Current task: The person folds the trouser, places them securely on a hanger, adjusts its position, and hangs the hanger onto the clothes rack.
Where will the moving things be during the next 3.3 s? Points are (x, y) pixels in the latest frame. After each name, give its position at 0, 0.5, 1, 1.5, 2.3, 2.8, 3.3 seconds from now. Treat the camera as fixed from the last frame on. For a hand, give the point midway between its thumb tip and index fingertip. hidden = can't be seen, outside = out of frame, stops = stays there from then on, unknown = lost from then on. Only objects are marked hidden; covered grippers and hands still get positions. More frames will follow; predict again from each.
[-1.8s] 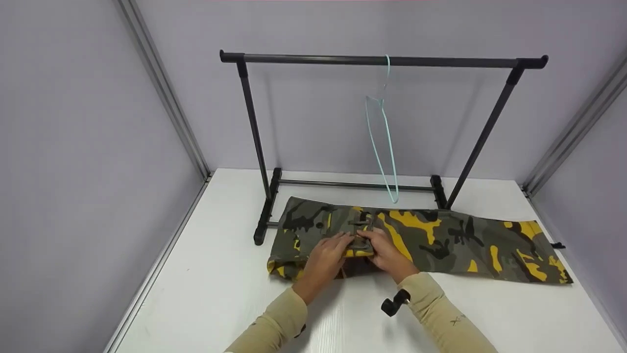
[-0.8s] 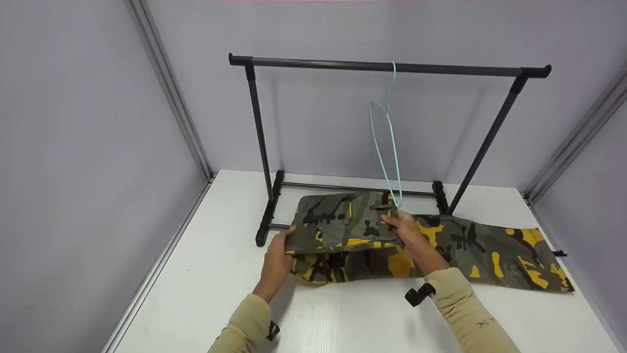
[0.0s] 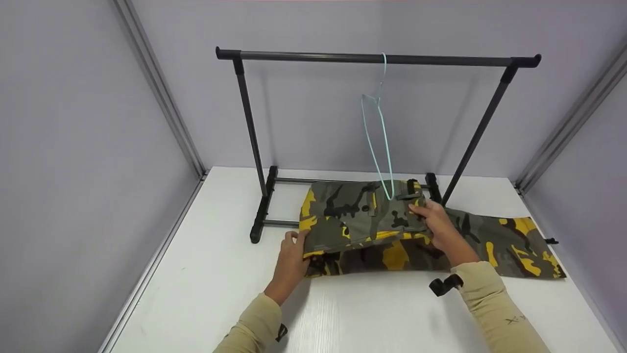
green and yellow camouflage trousers: (392, 230) (401, 230) (410, 230) (416, 228) (427, 233) (429, 245) (438, 243)
left hand: (308, 245) (325, 256) (321, 251) (321, 243) (324, 237) (330, 247) (330, 237)
right hand: (410, 204) (443, 204) (462, 205) (474, 206) (498, 213) (502, 230) (522, 229)

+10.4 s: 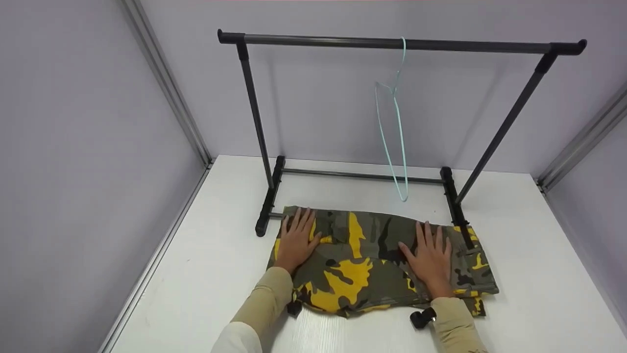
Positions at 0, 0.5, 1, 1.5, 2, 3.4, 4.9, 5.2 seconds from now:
left hand: (316, 223) (317, 226) (320, 241) (310, 246) (284, 237) (281, 253) (280, 253) unknown
right hand: (408, 235) (406, 238) (407, 248) (428, 256) unknown

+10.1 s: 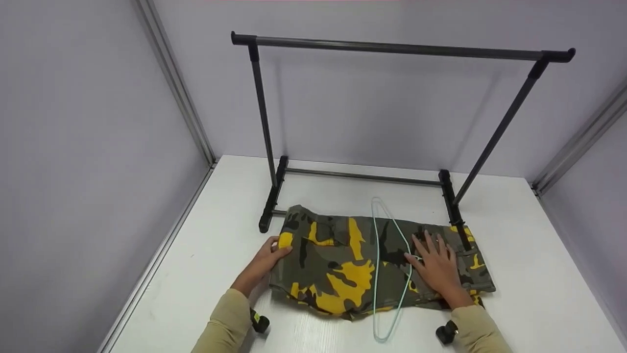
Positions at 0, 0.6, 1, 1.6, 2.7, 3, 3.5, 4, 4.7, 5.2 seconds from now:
green and yellow camouflage trousers: (378, 265) (393, 263) (399, 265) (403, 262) (400, 260) (400, 258) (401, 261) (400, 265) (400, 266) (405, 257)
light blue wire hanger: (395, 261) (396, 262) (400, 262) (406, 262) (408, 260) (408, 260) (408, 260) (408, 260) (399, 254) (383, 252)
left hand: (287, 243) (343, 221) (380, 234) (397, 259) (381, 251) (377, 255) (381, 240) (380, 241) (377, 239) (370, 236)

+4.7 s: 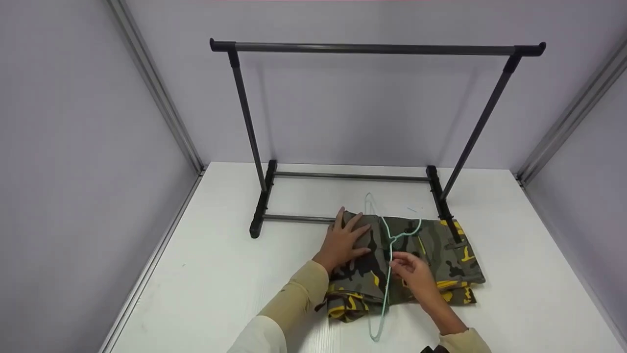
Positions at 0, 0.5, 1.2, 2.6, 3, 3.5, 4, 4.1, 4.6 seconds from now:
green and yellow camouflage trousers: (392, 263) (395, 254) (397, 253) (389, 258) (392, 252) (409, 246) (426, 244) (429, 244) (436, 250)
light blue wire hanger: (390, 251) (373, 250) (369, 252) (371, 249) (371, 250) (376, 248) (379, 247) (379, 247) (387, 250)
left hand: (368, 238) (360, 235) (365, 236) (367, 231) (368, 229) (374, 229) (374, 228) (374, 228) (380, 232)
right hand: (390, 259) (373, 260) (379, 259) (381, 238) (397, 226) (418, 212) (445, 213) (453, 214) (471, 231)

